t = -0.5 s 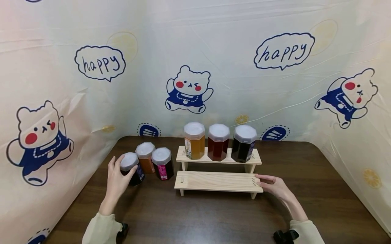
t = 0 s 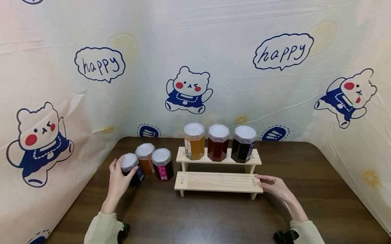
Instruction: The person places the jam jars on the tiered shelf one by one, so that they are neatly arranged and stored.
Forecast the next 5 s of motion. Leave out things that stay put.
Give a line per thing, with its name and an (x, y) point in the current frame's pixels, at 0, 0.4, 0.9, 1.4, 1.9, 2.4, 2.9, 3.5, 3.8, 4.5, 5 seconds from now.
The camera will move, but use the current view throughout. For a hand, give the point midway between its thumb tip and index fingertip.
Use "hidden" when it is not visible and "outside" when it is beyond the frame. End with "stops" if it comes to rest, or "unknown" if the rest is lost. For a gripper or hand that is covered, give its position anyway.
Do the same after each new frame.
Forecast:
dark jam jar with blue label: (132, 169) (132, 170) (131, 171) (134, 173) (141, 172) (150, 173) (164, 172) (179, 171) (188, 171) (211, 176) (227, 176)
left hand: (123, 163) (124, 163) (124, 165) (127, 165) (133, 165) (143, 166) (158, 165) (175, 164) (184, 164) (209, 168) (225, 169)

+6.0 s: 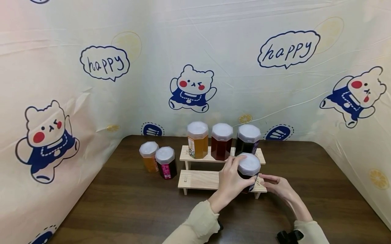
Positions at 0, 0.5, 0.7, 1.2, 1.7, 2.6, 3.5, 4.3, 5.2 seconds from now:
left hand: (246, 167) (247, 166) (247, 167) (246, 167) (237, 167) (210, 161) (173, 156) (146, 153) (144, 152)

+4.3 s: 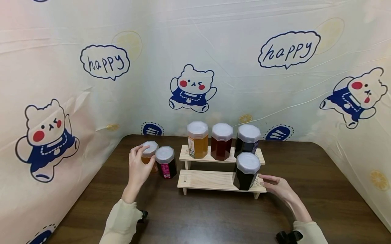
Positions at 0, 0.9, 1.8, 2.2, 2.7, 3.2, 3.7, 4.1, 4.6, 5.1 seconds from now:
orange jam jar with orange label: (150, 157) (150, 157) (150, 157) (149, 158) (147, 161) (143, 166) (145, 167) (151, 166) (167, 167) (189, 168)
left hand: (146, 152) (143, 151) (144, 152) (144, 153) (140, 155) (137, 158) (138, 159) (144, 159) (162, 162) (186, 162)

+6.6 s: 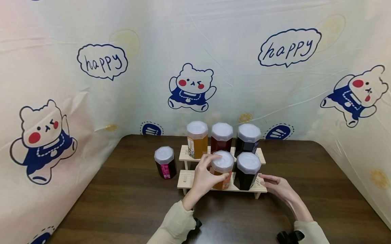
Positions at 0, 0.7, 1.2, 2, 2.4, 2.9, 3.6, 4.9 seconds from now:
left hand: (219, 166) (212, 163) (196, 158) (171, 154) (165, 154) (162, 155) (163, 157) (159, 155)

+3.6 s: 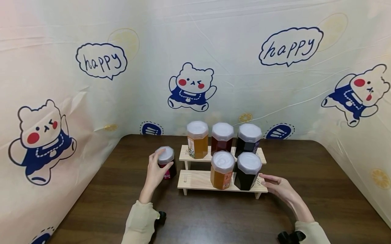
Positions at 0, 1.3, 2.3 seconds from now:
dark jam jar with pink label: (166, 163) (163, 162) (188, 169)
left hand: (163, 157) (159, 155) (184, 163)

